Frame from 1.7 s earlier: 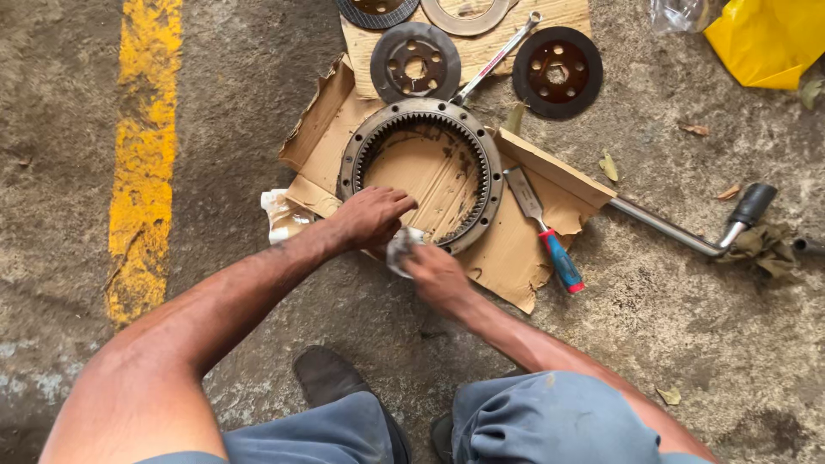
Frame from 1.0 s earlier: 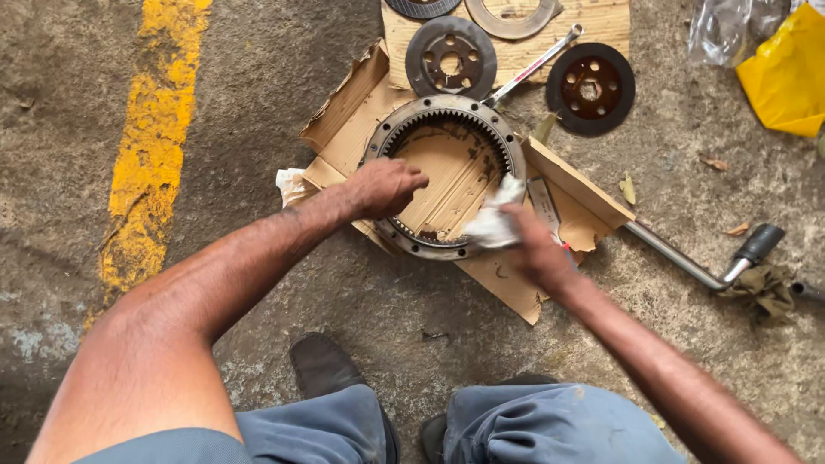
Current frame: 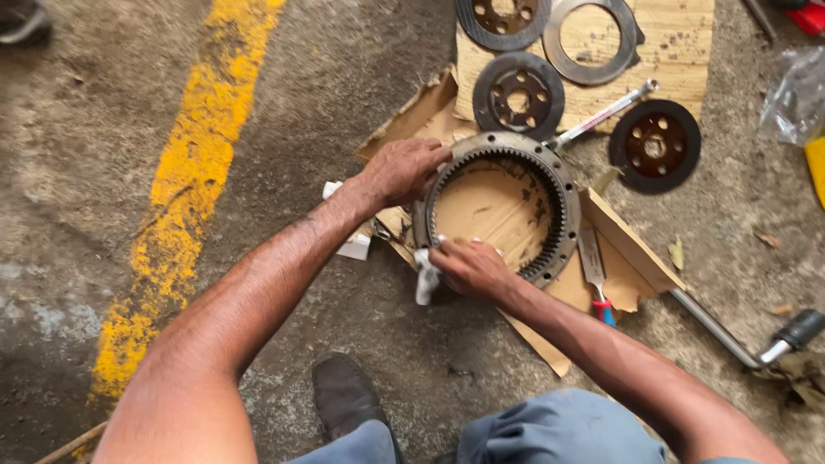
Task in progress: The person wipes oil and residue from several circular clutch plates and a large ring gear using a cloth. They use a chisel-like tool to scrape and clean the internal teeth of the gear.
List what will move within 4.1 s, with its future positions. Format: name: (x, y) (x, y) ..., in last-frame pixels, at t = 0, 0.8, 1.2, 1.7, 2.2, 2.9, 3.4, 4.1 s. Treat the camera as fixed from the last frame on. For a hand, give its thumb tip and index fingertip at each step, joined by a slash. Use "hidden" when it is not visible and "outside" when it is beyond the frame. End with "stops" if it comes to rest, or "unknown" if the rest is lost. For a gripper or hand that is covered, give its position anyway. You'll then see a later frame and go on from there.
large metal ring gear: (496, 214) (496, 209) (496, 209) (496, 209) (499, 210) (500, 215) (493, 205) (531, 221)
white cleaning cloth: (428, 271) (417, 194) (418, 194) (473, 147) (477, 147) (560, 233) (666, 335) (695, 310)
left hand: (437, 168)/(444, 159) (414, 122)/(425, 106) (410, 124)/(423, 105) (412, 127)/(423, 112) (449, 134)/(460, 121) (491, 170)/(501, 160) (492, 280)/(504, 268) (531, 269)/(528, 236)
right hand: (445, 261)/(432, 250) (443, 197)/(426, 187) (444, 199)/(425, 188) (505, 147)/(488, 126) (488, 165)/(482, 143) (558, 261)/(567, 261) (694, 352)/(672, 328) (754, 291)/(729, 281)

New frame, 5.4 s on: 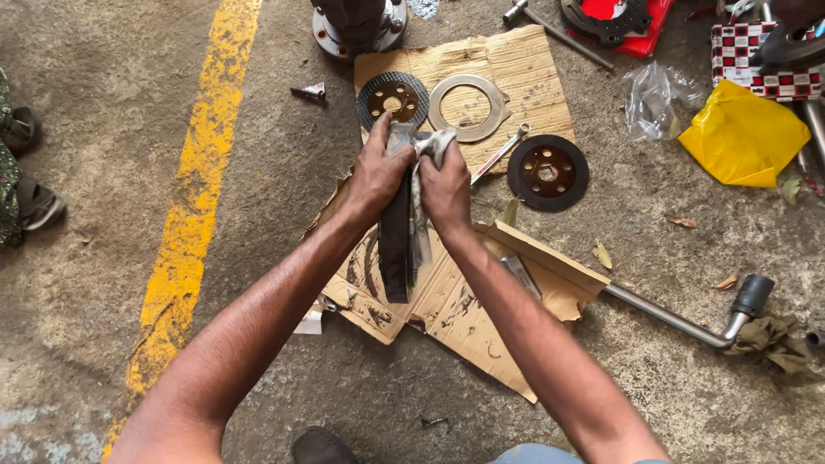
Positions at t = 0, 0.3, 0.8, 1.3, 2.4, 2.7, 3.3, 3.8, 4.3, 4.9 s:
large metal ring gear: (398, 217) (401, 215) (399, 208) (403, 215) (402, 199) (395, 232) (378, 191) (377, 194) (382, 193) (383, 198)
white cleaning cloth: (432, 152) (430, 220) (430, 176) (430, 252) (415, 258) (410, 265) (425, 208) (406, 171) (405, 144) (410, 220)
left hand: (411, 152)/(381, 111) (413, 152)/(384, 111) (407, 144)/(380, 105) (420, 149)/(389, 110) (413, 138)/(372, 137) (391, 142)/(398, 154) (364, 150)/(373, 165) (362, 139)/(371, 153) stops
right hand: (424, 158)/(424, 158) (425, 208)/(423, 198) (420, 164)/(422, 156) (416, 257)/(429, 247) (408, 266)/(401, 264) (405, 269)/(395, 282) (399, 252)/(396, 245) (394, 190)/(386, 186) (391, 140)/(396, 157) (395, 227)/(396, 222)

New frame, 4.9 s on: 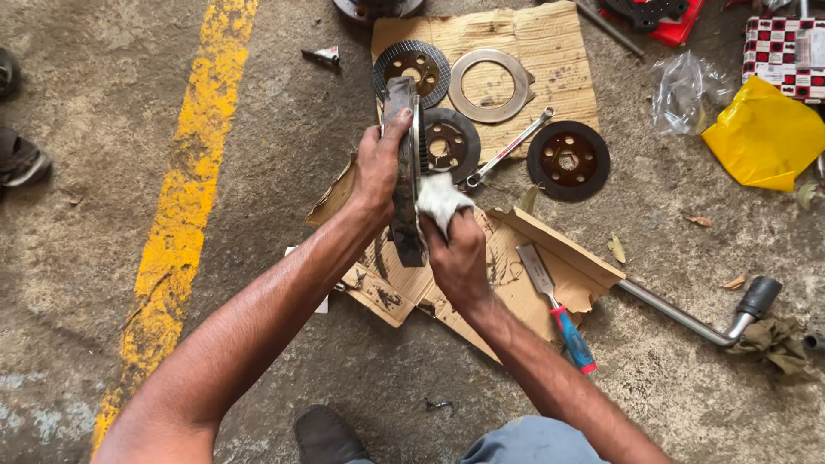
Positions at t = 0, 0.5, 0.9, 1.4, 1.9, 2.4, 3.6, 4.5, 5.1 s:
large metal ring gear: (407, 173) (403, 175) (406, 171) (399, 177) (413, 173) (414, 173) (406, 199) (388, 182) (401, 182)
white cleaning cloth: (441, 200) (436, 132) (436, 121) (437, 133) (460, 209) (438, 233) (446, 175) (429, 203) (424, 210)
left hand: (403, 114)/(403, 126) (397, 111)/(402, 127) (400, 111)/(403, 128) (400, 110)/(407, 128) (411, 113)/(421, 138) (408, 118)/(415, 138) (391, 123)/(411, 136) (352, 102)/(380, 117) (369, 111)/(395, 127)
right hand: (426, 206)/(425, 200) (417, 165)/(419, 164) (424, 135)/(423, 139) (419, 168)/(415, 167) (467, 217)/(472, 192) (425, 261)/(425, 264) (427, 177)/(421, 161) (402, 226)/(399, 215) (418, 232)/(417, 231)

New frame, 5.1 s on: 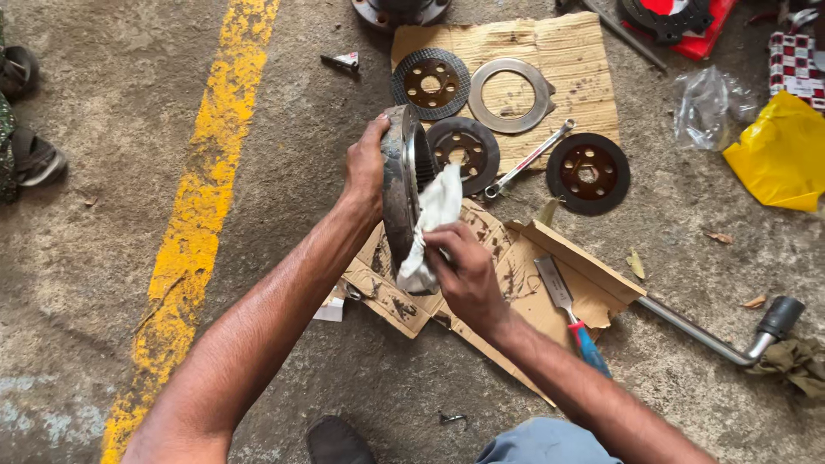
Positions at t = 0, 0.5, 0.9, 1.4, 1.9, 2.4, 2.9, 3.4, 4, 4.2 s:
large metal ring gear: (410, 191) (415, 198) (416, 207) (416, 203) stops
white cleaning cloth: (433, 222) (441, 225) (433, 192) (458, 288) (475, 302) stops
left hand: (381, 121)/(405, 136) (400, 116)/(421, 135) (402, 119)/(424, 138) stops
right hand: (426, 242)/(424, 241) (436, 229)/(436, 227) (438, 183)/(433, 184) (454, 270)/(452, 265) (437, 189)/(439, 186) (443, 175)/(442, 174) (445, 219)/(439, 213) (441, 201)/(437, 183) (440, 223)/(436, 208) (440, 227)/(437, 215)

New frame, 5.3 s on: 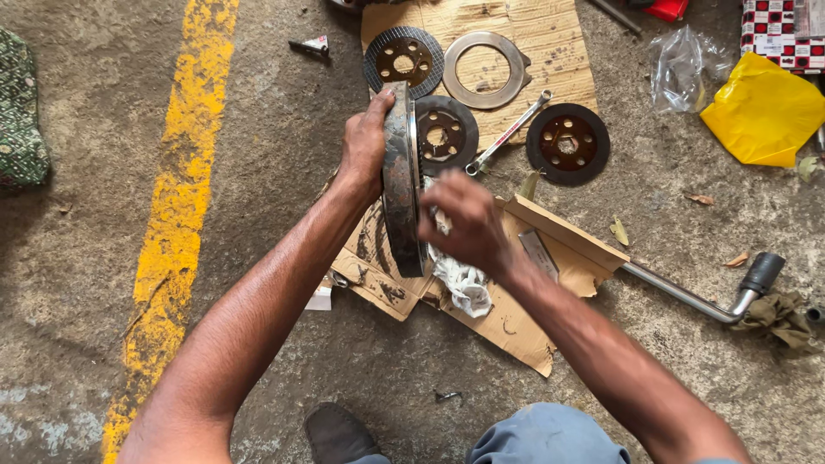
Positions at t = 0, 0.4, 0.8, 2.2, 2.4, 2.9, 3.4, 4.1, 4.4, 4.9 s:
large metal ring gear: (404, 180) (404, 180) (401, 178) (421, 170) (418, 174) (445, 183) (438, 188) (452, 178) (450, 184) (447, 186)
white cleaning cloth: (462, 277) (462, 277) (462, 277) (459, 251) (457, 258) (531, 243) (529, 185) (511, 174) (517, 199) (521, 157)
left hand: (382, 95)/(398, 118) (383, 95)/(403, 115) (382, 95)/(398, 118) (397, 99)/(374, 114) (403, 91)/(399, 81) (465, 172)/(427, 156) (459, 153)/(471, 127) (475, 135)/(440, 151) stops
right hand: (427, 209)/(430, 212) (437, 352)/(440, 346) (437, 224)/(441, 236) (430, 259)/(456, 219) (430, 250)/(450, 223) (533, 198)/(537, 196) (543, 181)/(537, 158) (517, 163)/(517, 166) (520, 160)/(516, 170) (501, 143)/(506, 139)

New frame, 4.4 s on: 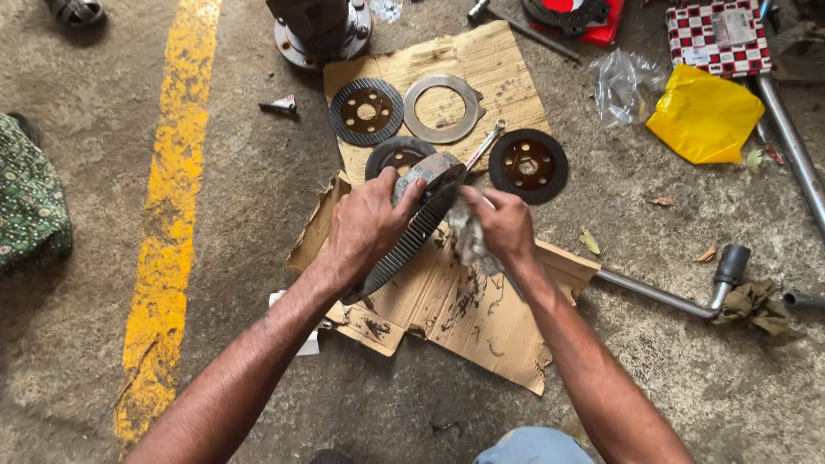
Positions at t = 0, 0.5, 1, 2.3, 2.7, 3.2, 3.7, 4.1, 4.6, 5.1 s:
large metal ring gear: (406, 228) (404, 230) (403, 224) (393, 214) (403, 204) (399, 211) (396, 243) (396, 216) stops
white cleaning cloth: (469, 235) (459, 197) (477, 246) (420, 313) (393, 261) (443, 316) (495, 287) (409, 192) (418, 266) (453, 250)
left hand: (419, 181)/(392, 198) (423, 184)/(395, 200) (414, 178)/(392, 196) (368, 141)/(397, 168) (380, 143)/(394, 180) (379, 169)/(397, 187) (381, 170)/(400, 196) (374, 159)/(386, 176) stops
right hand: (473, 199)/(473, 208) (449, 186)/(453, 182) (472, 209)/(475, 223) (420, 306)/(415, 297) (389, 265)/(394, 255) (466, 315)/(468, 306) (518, 253)/(508, 246) (411, 199)/(407, 188) (421, 279)/(417, 267) (461, 228)/(460, 221)

